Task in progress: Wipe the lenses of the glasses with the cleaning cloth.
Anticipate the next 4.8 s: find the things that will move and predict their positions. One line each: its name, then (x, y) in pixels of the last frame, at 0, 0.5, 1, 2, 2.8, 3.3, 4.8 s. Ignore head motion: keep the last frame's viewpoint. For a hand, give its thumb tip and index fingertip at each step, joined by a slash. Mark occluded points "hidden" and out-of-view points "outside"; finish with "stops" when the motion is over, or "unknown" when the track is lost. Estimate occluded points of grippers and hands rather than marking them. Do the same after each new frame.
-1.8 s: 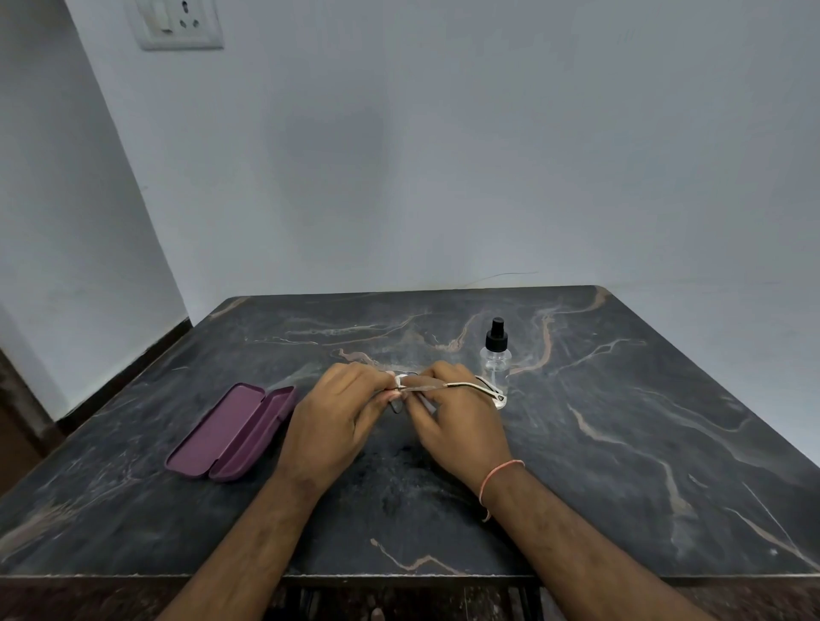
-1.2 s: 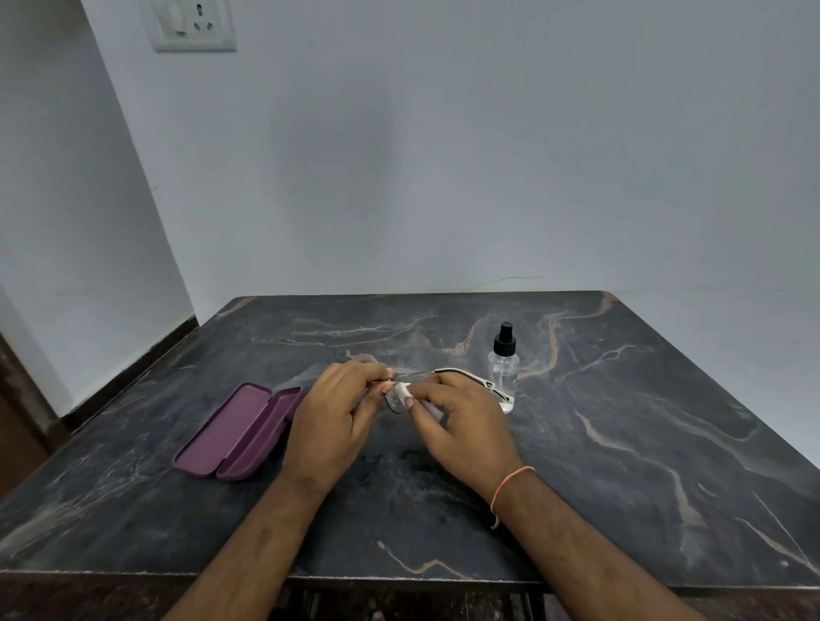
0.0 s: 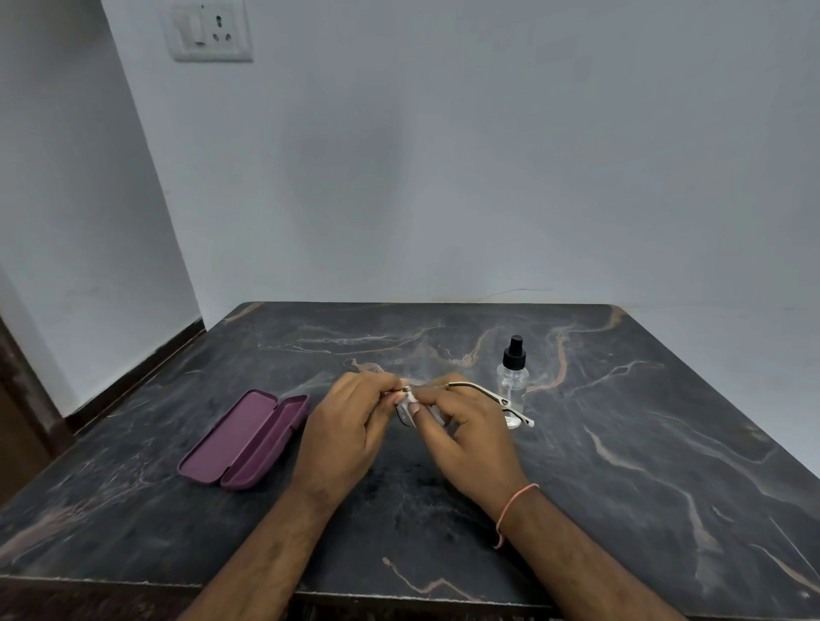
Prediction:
metal-framed glasses: (414, 403) (419, 405) (420, 407) (390, 363) (409, 361) (411, 364) (412, 349)
white cleaning cloth: (410, 402) (416, 396) (426, 401) (387, 423) (372, 395) (372, 385) (388, 375)
left hand: (396, 392)/(397, 386) (402, 392)/(403, 386) (402, 393)/(407, 386) (345, 359)/(349, 356) (349, 365)/(358, 350) (348, 359)/(362, 350) (353, 366)/(359, 353)
right hand: (415, 401)/(401, 394) (425, 395)/(416, 397) (423, 395)/(421, 397) (388, 405)/(382, 416) (377, 375)/(355, 383) (373, 382)/(362, 375) (387, 374)/(381, 360)

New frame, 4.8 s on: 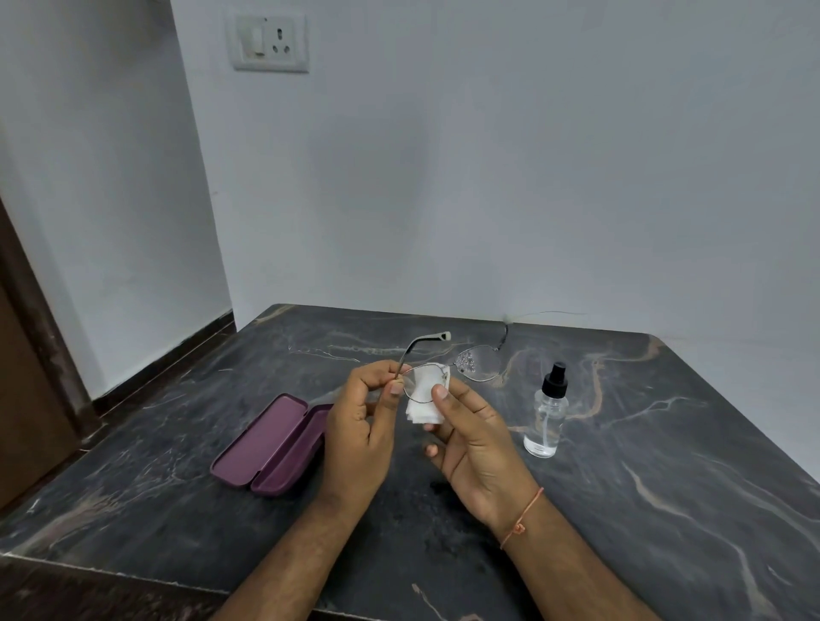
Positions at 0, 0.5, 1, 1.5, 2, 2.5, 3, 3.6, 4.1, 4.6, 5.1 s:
metal-framed glasses: (452, 369) (449, 375) (451, 368) (445, 381) (447, 382) (446, 382) (432, 390) (410, 375) stops
white cleaning cloth: (427, 393) (431, 403) (431, 406) (414, 414) (414, 399) (422, 417) (412, 418) (440, 394) (440, 406) stops
left hand: (392, 381)/(397, 369) (389, 376)/(394, 367) (397, 378)/(399, 366) (384, 375)/(392, 370) (387, 376)/(395, 369) (386, 375)/(394, 370) (374, 370)/(385, 372) (346, 361)/(359, 359) stops
right hand: (426, 392)/(419, 377) (424, 398)/(418, 384) (427, 394)/(419, 389) (416, 403)/(397, 397) (419, 403)/(406, 386) (415, 401)/(405, 403) (404, 405)/(397, 403) (452, 382)/(432, 379) (443, 381)/(423, 387) (445, 382)/(421, 385) (446, 386)/(432, 385)

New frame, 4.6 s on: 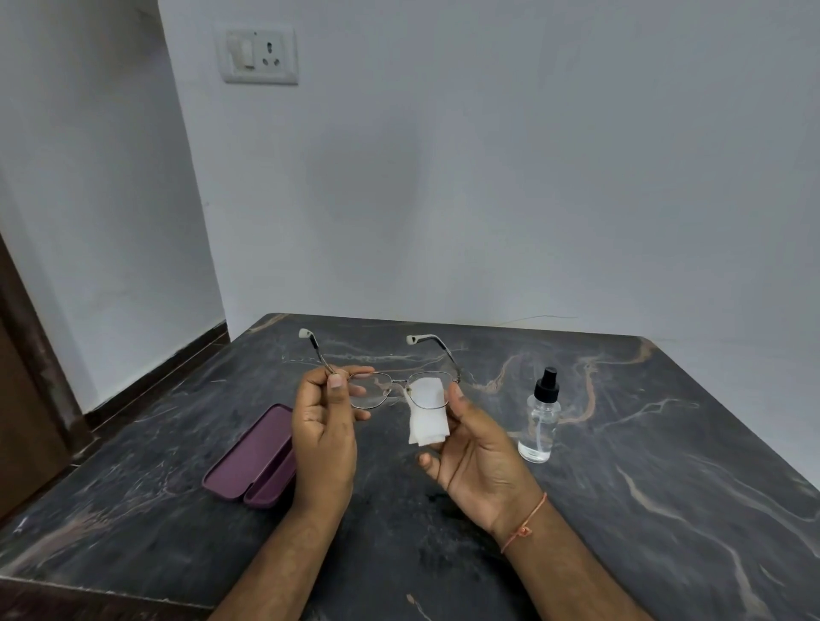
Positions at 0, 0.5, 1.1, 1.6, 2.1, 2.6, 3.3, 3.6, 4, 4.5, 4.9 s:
metal-framed glasses: (398, 385) (395, 384) (400, 383) (399, 383) (402, 384) (403, 383) (400, 382) (400, 382) (401, 383) (393, 385) (409, 399)
white cleaning cloth: (428, 411) (431, 412) (430, 397) (433, 401) (430, 396) (423, 395) (434, 401) (430, 399) (416, 397) (443, 407) (439, 404)
left hand: (337, 371)/(349, 369) (332, 370)/(346, 367) (339, 371)/(351, 369) (339, 371)/(351, 369) (341, 371)/(356, 372) (340, 371)/(355, 372) (336, 372)/(351, 372) (338, 372)/(353, 372) (340, 372)/(355, 372) (341, 377)/(350, 377) (370, 387)/(374, 380)
right hand: (436, 389)/(413, 392) (438, 393)/(424, 392) (441, 388)/(426, 380) (442, 389)/(429, 384) (441, 386)/(427, 381) (443, 385)/(423, 380) (441, 389)/(431, 379) (442, 386)/(430, 379) (445, 382)/(419, 381) (446, 395)/(448, 388) (434, 407)/(432, 405)

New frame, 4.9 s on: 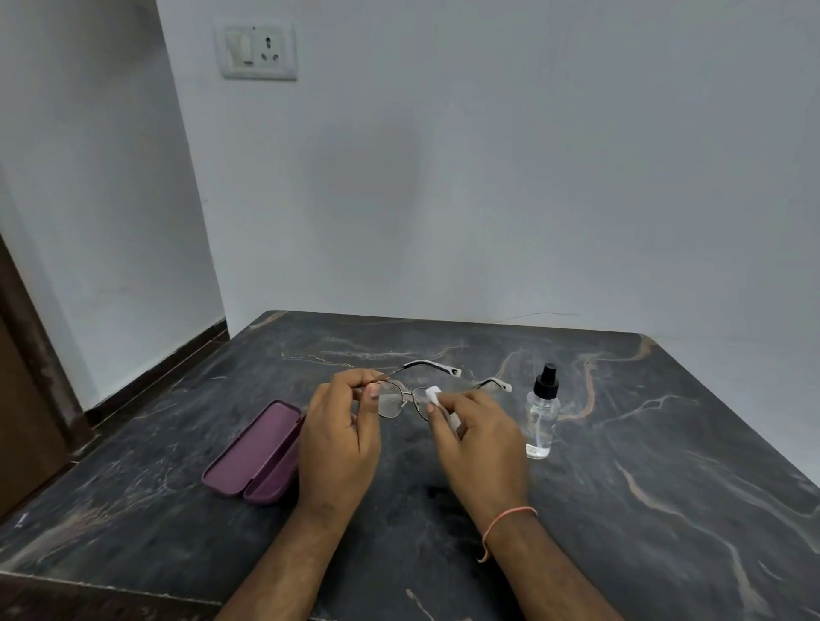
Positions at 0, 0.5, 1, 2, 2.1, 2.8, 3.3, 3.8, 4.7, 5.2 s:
metal-framed glasses: (409, 396) (410, 402) (406, 403) (403, 413) (405, 413) (402, 406) (408, 405) (413, 407) stops
white cleaning cloth: (438, 401) (427, 398) (421, 404) (418, 419) (420, 421) (422, 415) (430, 405) (407, 421) (412, 422) (512, 464)
left hand: (369, 383)/(373, 376) (377, 387)/(384, 379) (372, 383)/(381, 380) (368, 381)/(376, 384) (368, 381)/(377, 385) (371, 382)/(379, 380) (373, 384)/(382, 383) (388, 389)/(392, 388) (383, 385)/(388, 390) (373, 381)/(378, 383)
right hand: (433, 403)/(431, 401) (427, 402)/(420, 400) (423, 408)/(417, 406) (421, 416)/(416, 418) (427, 418)/(426, 427) (426, 412)/(420, 411) (438, 402)/(434, 406) (414, 416)/(409, 414) (419, 418)/(416, 417) (509, 444)/(500, 419)

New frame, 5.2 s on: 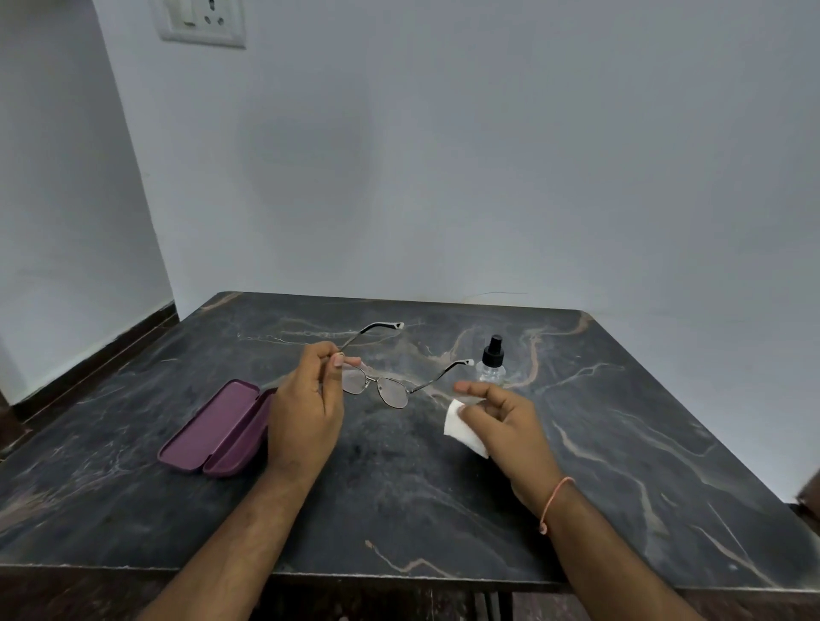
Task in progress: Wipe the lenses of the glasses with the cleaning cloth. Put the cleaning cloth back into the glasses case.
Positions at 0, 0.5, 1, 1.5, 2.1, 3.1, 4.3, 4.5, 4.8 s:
metal-framed glasses: (373, 380) (389, 406) (399, 395) (395, 398) (392, 406) stops
white cleaning cloth: (463, 428) (466, 431) (468, 438) (475, 450) (472, 414) (456, 428) (236, 417) (231, 409) (241, 420)
left hand: (332, 355)/(337, 357) (356, 372)/(357, 366) (353, 406)/(363, 403) (346, 418)/(357, 417) (324, 411)/(356, 394) (466, 436)/(453, 405) (196, 436)/(208, 423) (204, 436)/(210, 427) (214, 440)/(219, 432)
right hand: (461, 410)/(452, 388) (460, 405)/(450, 397) (459, 418)/(445, 408) (464, 431)/(447, 426) (480, 405)/(471, 382) (454, 425)/(450, 389) (281, 390)/(273, 363) (271, 377)/(263, 352) (278, 392)/(265, 371)

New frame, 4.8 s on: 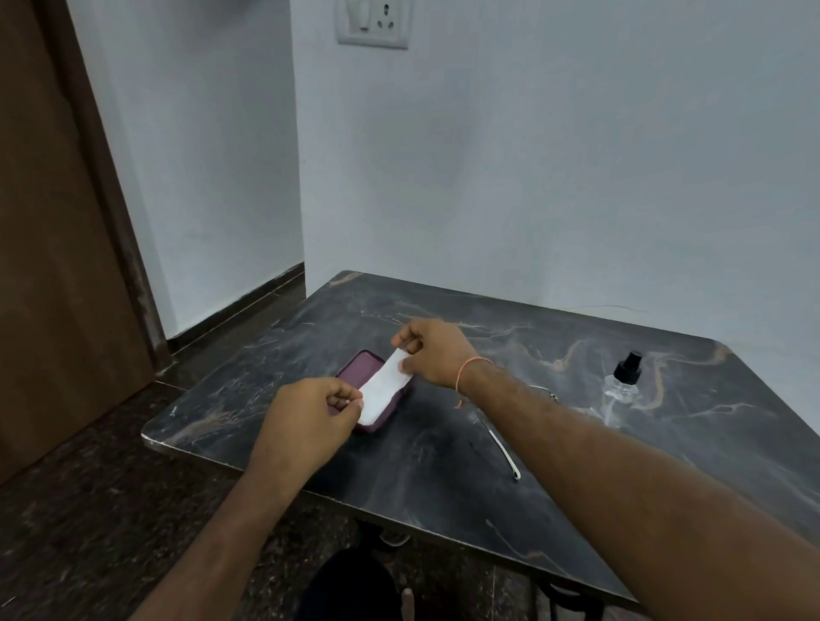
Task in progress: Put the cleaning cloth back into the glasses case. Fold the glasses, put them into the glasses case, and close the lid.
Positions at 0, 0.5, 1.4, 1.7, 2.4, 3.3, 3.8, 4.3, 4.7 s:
metal-framed glasses: (510, 399) (510, 399) (510, 399) (510, 399) (510, 399) (532, 397) (549, 394) (533, 397) (526, 389)
white cleaning cloth: (384, 385) (385, 395) (388, 400) (390, 403) (403, 400) stops
purple glasses case: (368, 389) (368, 389) (382, 387) (390, 388) (399, 389) stops
left hand: (355, 398)/(359, 392) (360, 407)/(365, 408) (354, 412)/(351, 392) (355, 405)/(350, 375) (367, 410)/(349, 358) (493, 389)/(496, 382) (495, 376)/(498, 369) (483, 374)/(493, 358) (477, 362)/(480, 351)
right hand: (404, 367)/(395, 347) (409, 375)/(401, 358) (425, 389)/(427, 388) (430, 395)/(431, 401) (600, 435)/(589, 421) (593, 451)/(578, 437) (622, 423)/(614, 405) (559, 399)/(556, 387) (567, 407)/(567, 391)

